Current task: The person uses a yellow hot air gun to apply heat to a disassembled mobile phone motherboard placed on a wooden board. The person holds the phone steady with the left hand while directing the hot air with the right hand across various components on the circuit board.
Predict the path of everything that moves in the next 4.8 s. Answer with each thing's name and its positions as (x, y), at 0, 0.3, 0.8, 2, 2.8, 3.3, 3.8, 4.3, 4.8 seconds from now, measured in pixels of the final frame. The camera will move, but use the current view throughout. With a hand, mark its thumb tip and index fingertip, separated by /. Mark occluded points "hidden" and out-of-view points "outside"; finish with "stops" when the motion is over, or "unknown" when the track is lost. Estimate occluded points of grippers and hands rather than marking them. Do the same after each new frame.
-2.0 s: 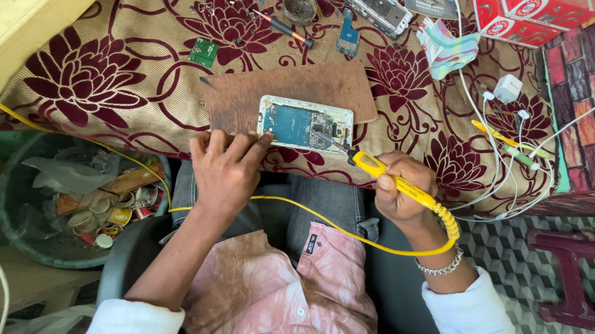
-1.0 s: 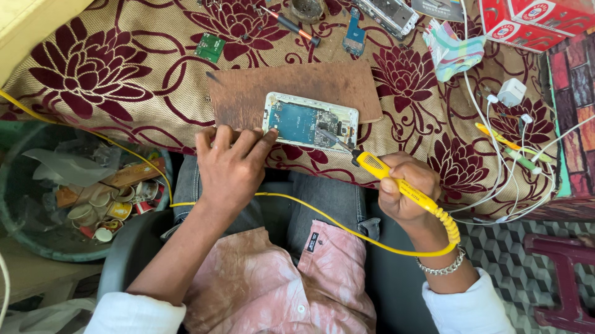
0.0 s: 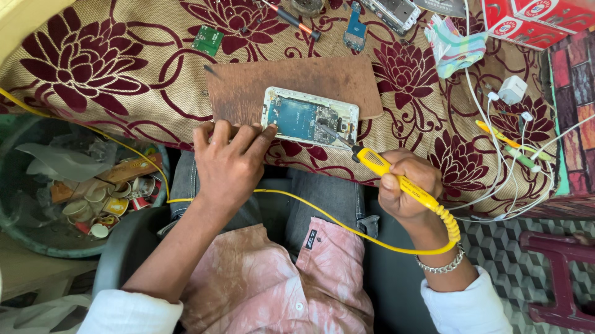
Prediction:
yellow corded soldering iron: (392, 175) (386, 183) (367, 195) (378, 186) (370, 196) (381, 182) (389, 186) stops
right hand: (384, 177)/(400, 164) (374, 183)/(393, 169) (355, 188)/(374, 186) (366, 184)/(384, 175) (358, 194)/(378, 190) (370, 182)/(389, 171) (380, 184)/(397, 174) (377, 184)/(395, 172) (377, 181)/(395, 169)

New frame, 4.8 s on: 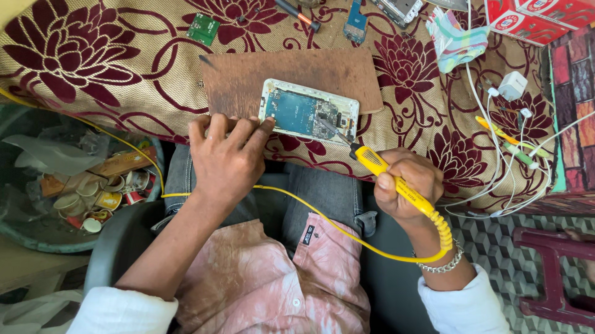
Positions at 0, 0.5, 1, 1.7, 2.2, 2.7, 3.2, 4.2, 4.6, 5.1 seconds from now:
yellow corded soldering iron: (390, 178) (392, 174) (386, 179) (406, 166) (405, 166) (404, 166) (402, 165) (401, 168) (403, 167) (406, 166)
right hand: (379, 178)/(397, 166) (381, 173)/(398, 166) (376, 173)/(393, 167) (404, 165)/(404, 166) (403, 163)/(404, 162) (402, 162)/(403, 162) (398, 164)/(403, 160) (399, 169)/(407, 163) stops

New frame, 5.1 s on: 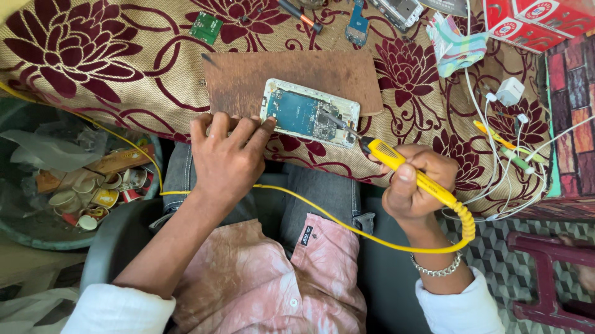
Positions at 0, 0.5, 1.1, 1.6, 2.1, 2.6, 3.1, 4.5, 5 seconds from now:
yellow corded soldering iron: (406, 169) (403, 167) (394, 173) (393, 174) (389, 181) (414, 163) (408, 165) (417, 160) (413, 163)
right hand: (403, 169)/(406, 169) (397, 164)/(403, 165) (389, 171)/(398, 171) (385, 174)/(399, 164) (383, 179)/(396, 169) (413, 160)/(417, 153) (406, 164)/(410, 159) (420, 154)/(419, 153) (412, 162)/(418, 153)

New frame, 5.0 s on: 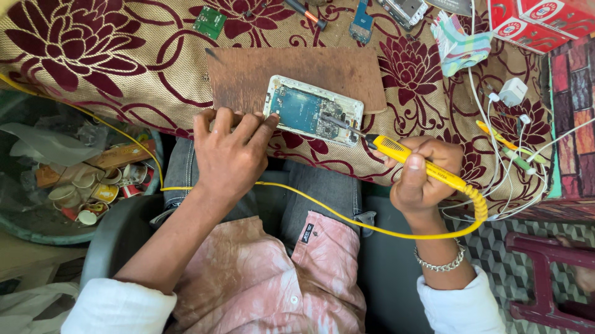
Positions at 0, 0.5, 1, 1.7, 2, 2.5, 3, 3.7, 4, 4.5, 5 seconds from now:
right hand: (415, 160)/(420, 152) (412, 161)/(420, 151) (409, 164)/(416, 153) (409, 155)/(419, 147) (409, 157)/(418, 149) (404, 165)/(409, 158) (410, 160)/(416, 154) (408, 158)/(414, 155) (407, 158)/(410, 159) (403, 164)/(405, 167) (412, 164)/(413, 166)

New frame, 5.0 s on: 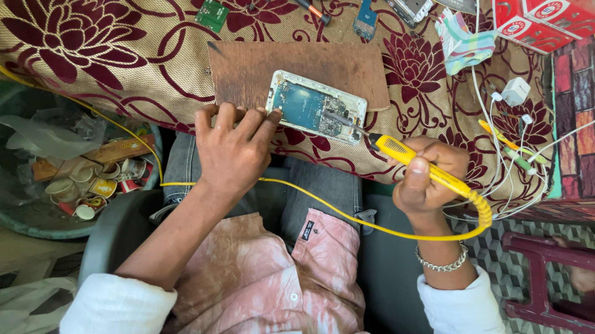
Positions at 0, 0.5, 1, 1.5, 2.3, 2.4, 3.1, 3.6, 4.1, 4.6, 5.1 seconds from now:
yellow corded soldering iron: (419, 162) (416, 160) (417, 161) (418, 162) (420, 162) (419, 163) (423, 159) (420, 157) (426, 149) (427, 142) (431, 113)
right hand: (416, 163)/(416, 165) (414, 159)/(415, 158) (414, 157)/(415, 159) (415, 160)/(417, 159) (420, 161)/(419, 161) (416, 159)/(415, 163) (421, 159)/(427, 151) (420, 154)/(420, 152) (426, 144)/(431, 139) (432, 135)/(433, 132) (455, 105)/(438, 109)

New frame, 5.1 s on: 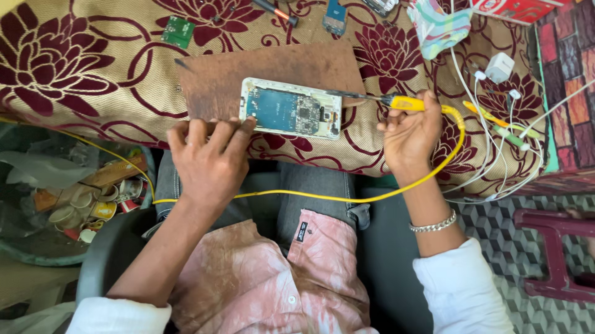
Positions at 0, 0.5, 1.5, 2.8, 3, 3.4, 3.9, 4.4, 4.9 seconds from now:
yellow corded soldering iron: (412, 104) (407, 98) (398, 104) (384, 153) (388, 155) (405, 116) (401, 108) (398, 109) (395, 110)
left hand: (238, 138)/(249, 119) (249, 132)/(250, 122) (250, 133)/(252, 122) (242, 134)/(251, 121) (238, 135)/(251, 121) (234, 137)/(252, 121) (236, 137)/(252, 121) (239, 135)/(250, 121) (243, 134)/(252, 122)
right hand: (434, 93)/(419, 99) (416, 102)/(405, 88) (417, 101)/(393, 98) (359, 145)/(369, 132) (368, 146)/(374, 136) (411, 109)/(399, 107) (412, 101)/(399, 101) (413, 102)/(395, 102) (409, 104)/(391, 106)

